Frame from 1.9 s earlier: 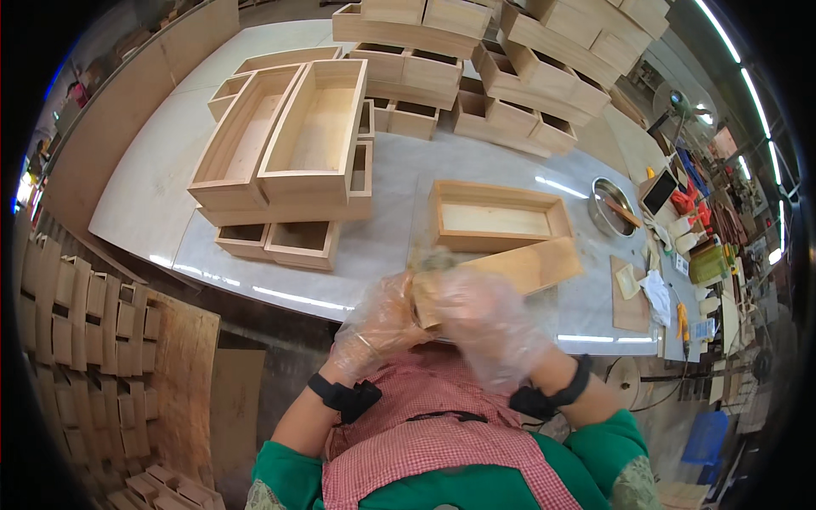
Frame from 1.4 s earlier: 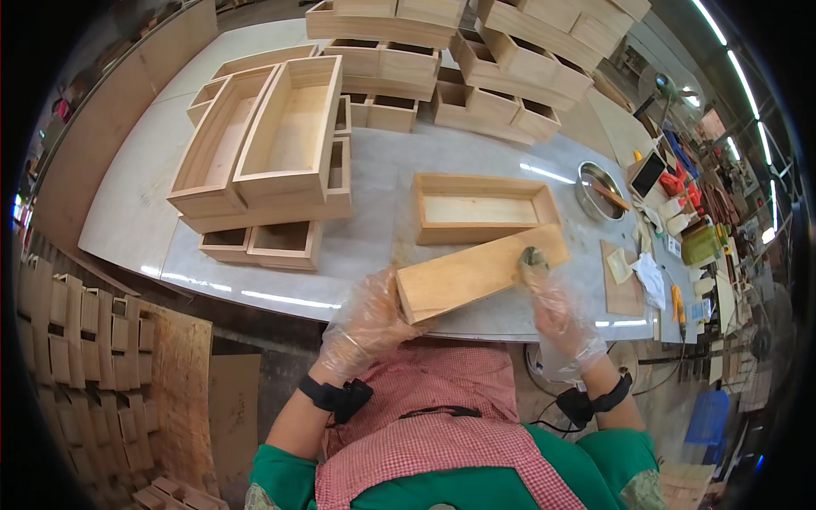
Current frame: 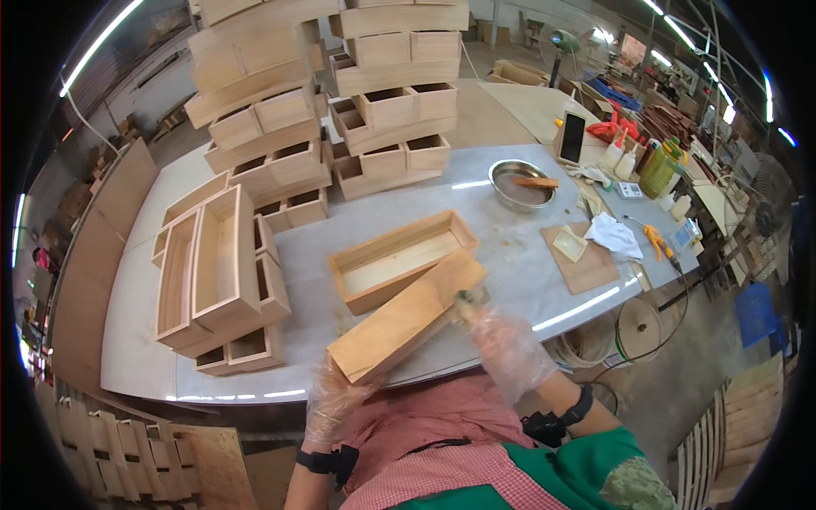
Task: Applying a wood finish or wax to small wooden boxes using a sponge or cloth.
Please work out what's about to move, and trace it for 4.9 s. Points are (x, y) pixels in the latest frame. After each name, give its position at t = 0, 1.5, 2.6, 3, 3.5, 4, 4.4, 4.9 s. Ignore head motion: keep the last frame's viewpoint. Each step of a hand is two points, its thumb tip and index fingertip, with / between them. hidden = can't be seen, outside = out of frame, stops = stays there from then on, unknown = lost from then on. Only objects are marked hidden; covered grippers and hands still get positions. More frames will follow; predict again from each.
rectangular wooden box: (408, 317) (443, 259) (445, 235) (443, 246) (446, 252) (447, 252) (445, 255) (450, 245)
stained cloth wad: (469, 302) (444, 172) (419, 214) (496, 185) (463, 173) (457, 173) (445, 175) (475, 264)
left hand: (385, 377)/(358, 345) (460, 276)/(423, 220) (449, 273)/(417, 219) (454, 270)/(412, 222) (454, 273)/(413, 218) (457, 278)/(416, 218) stops
right hand: (472, 335)/(462, 317) (457, 212)/(434, 188) (468, 263)/(442, 239) (517, 236)/(488, 209) (490, 199)/(458, 178) (475, 194)/(453, 174) (467, 209)/(436, 185) (493, 313)/(481, 297)

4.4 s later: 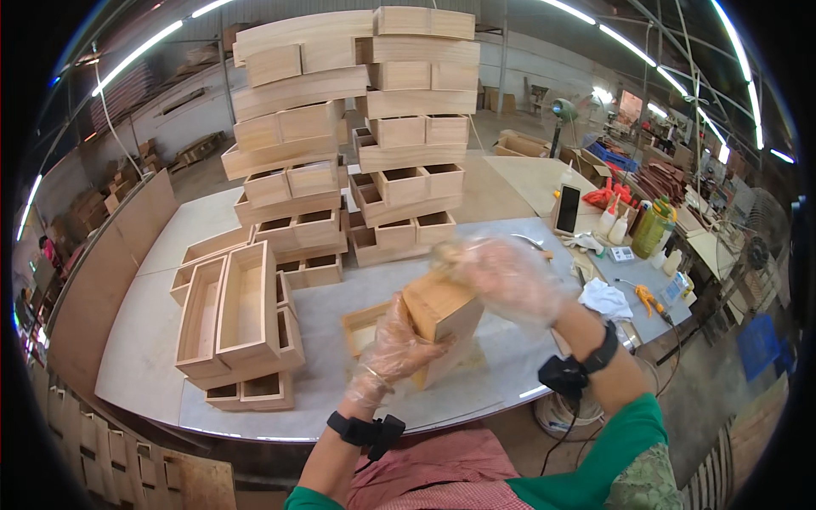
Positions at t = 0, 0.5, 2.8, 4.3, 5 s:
rectangular wooden box: (444, 321) (448, 313) (424, 381) (432, 369) (418, 381)
stained cloth wad: (446, 254) (469, 329) (464, 324) (393, 409) (463, 324)
left hand: (452, 337)/(422, 295) (453, 339)/(420, 294) (412, 425)/(377, 380) (403, 427)/(367, 383) (400, 430)/(362, 385)
right hand: (463, 282)/(439, 262) (484, 369)/(474, 356) (473, 365)/(466, 355) (424, 418)/(413, 410) (464, 358)/(458, 347)

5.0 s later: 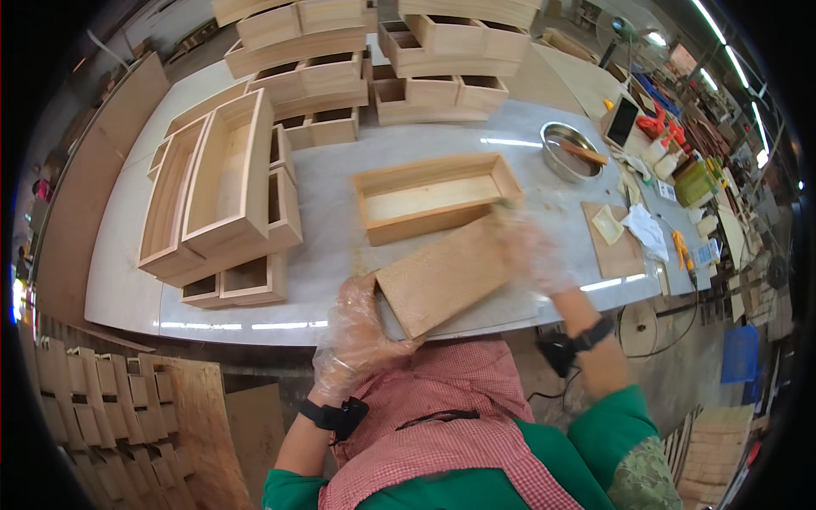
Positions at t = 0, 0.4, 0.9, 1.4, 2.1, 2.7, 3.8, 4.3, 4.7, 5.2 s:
rectangular wooden box: (449, 274) (469, 260) (456, 273) (456, 289) (456, 284) (447, 289) (451, 279) (469, 279) (387, 325) hidden
stained cloth wad: (504, 212) (390, 263) (523, 209) (523, 218) (535, 264) (509, 223) (397, 342) (388, 331) (380, 323) (370, 310)
left hand: (418, 334)/(378, 272) (426, 336)/(385, 277) (422, 336)/(387, 277) (420, 346)/(387, 284) (419, 349)/(383, 286) (416, 348)/(385, 284) (399, 341)/(368, 287) (445, 339)/(413, 268) (295, 340)/(308, 320) unknown
right hand: (498, 252)/(493, 237) (429, 292)/(417, 279) (524, 234)/(522, 228) (531, 245)/(526, 238) (535, 298)/(527, 272) (509, 266)/(508, 263) (439, 365)/(410, 352) (497, 242)/(483, 220) (416, 290)/(394, 272) (357, 339)/(331, 328)

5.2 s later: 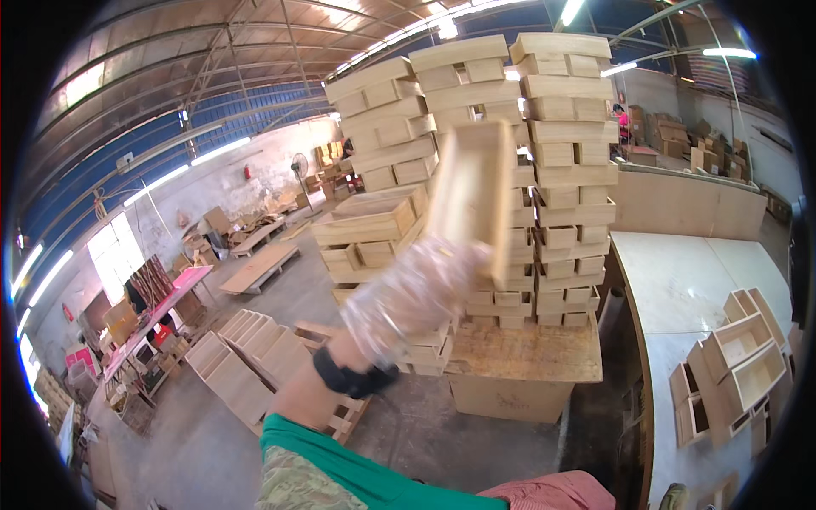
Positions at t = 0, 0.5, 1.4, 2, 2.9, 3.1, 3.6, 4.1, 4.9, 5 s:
rectangular wooden box: (469, 204) (340, 202) (379, 194) hidden hidden hidden hidden hidden hidden hidden
left hand: (478, 285)/(484, 257) (329, 213)/(328, 202) (349, 202)/(352, 185) (677, 493)/(701, 482) (690, 485)/(704, 486) (691, 486)/(703, 487) (679, 503)/(680, 502) outside stops
right hand: (655, 494)/(667, 475) (647, 490)/(658, 472) outside/(661, 502) unknown

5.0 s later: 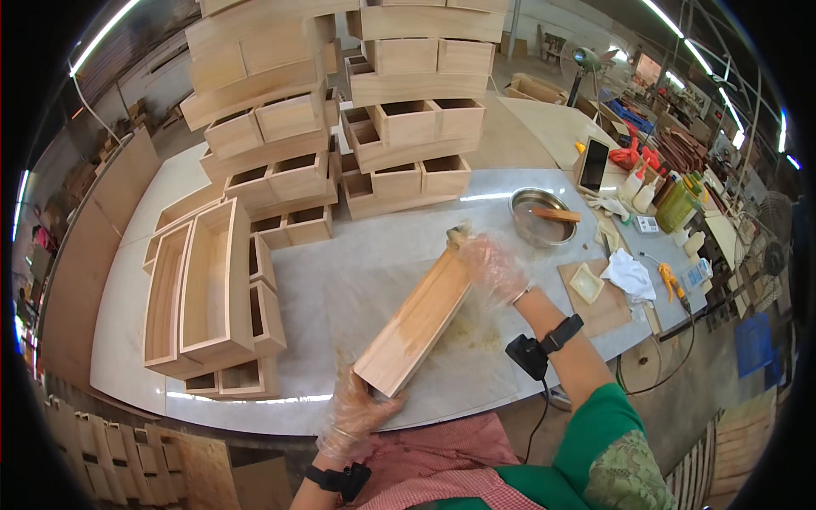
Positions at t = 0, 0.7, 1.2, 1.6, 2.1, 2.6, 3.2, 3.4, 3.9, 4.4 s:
rectangular wooden box: (417, 320) (417, 316) (420, 320) (422, 317) (419, 322) (420, 321) (424, 317) (417, 322) (386, 373) (428, 288)
stained cloth wad: (459, 237) (373, 377) (382, 370) (384, 378) (382, 390) (403, 343) (485, 244) (479, 246) (382, 315) (371, 294)
left hand: (406, 394)/(375, 357) (404, 397)/(376, 360) (404, 397)/(382, 362) (407, 393)/(384, 361) (403, 389)/(382, 360) (407, 391)/(382, 356) (403, 391)/(377, 353) (401, 392)/(372, 359) (393, 401)/(355, 334) (435, 343)/(400, 271)
right hand: (456, 268)/(447, 250) (409, 392)/(393, 384) (409, 386)/(395, 376) (408, 400)/(395, 394) (405, 404)/(389, 395) (432, 364)/(416, 357) (484, 261)/(473, 246) (481, 260)/(478, 250) (447, 345)/(408, 324) (428, 313)/(399, 285)

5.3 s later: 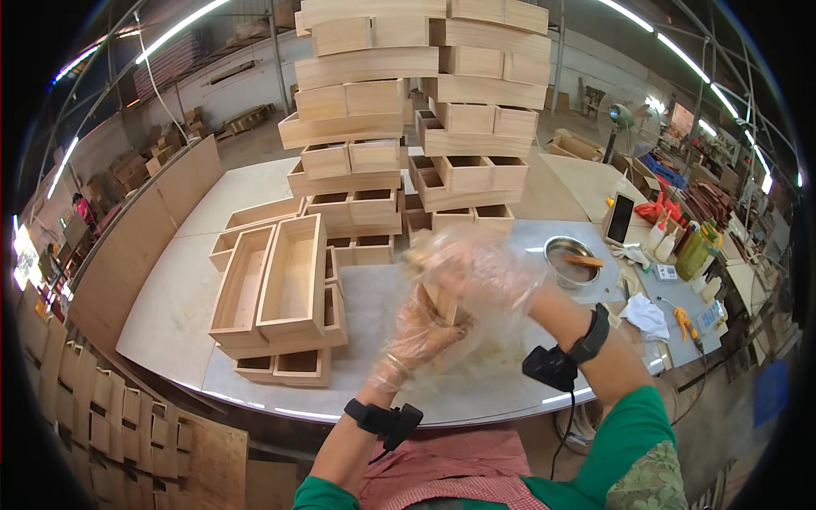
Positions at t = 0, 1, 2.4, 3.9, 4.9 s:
rectangular wooden box: (451, 306) (458, 304) (462, 300) (439, 357) (436, 357)
stained cloth wad: (420, 258) (477, 254) (532, 297) (419, 344) (487, 327)
left hand: (469, 330)/(444, 283) (469, 323)/(441, 276) (466, 324)/(438, 273) (408, 408)/(379, 377) (410, 408)/(384, 377)
right hand: (447, 285)/(424, 260) (495, 284)/(476, 267) (544, 316)/(525, 297) (424, 366)/(422, 360) (496, 349)/(493, 335)

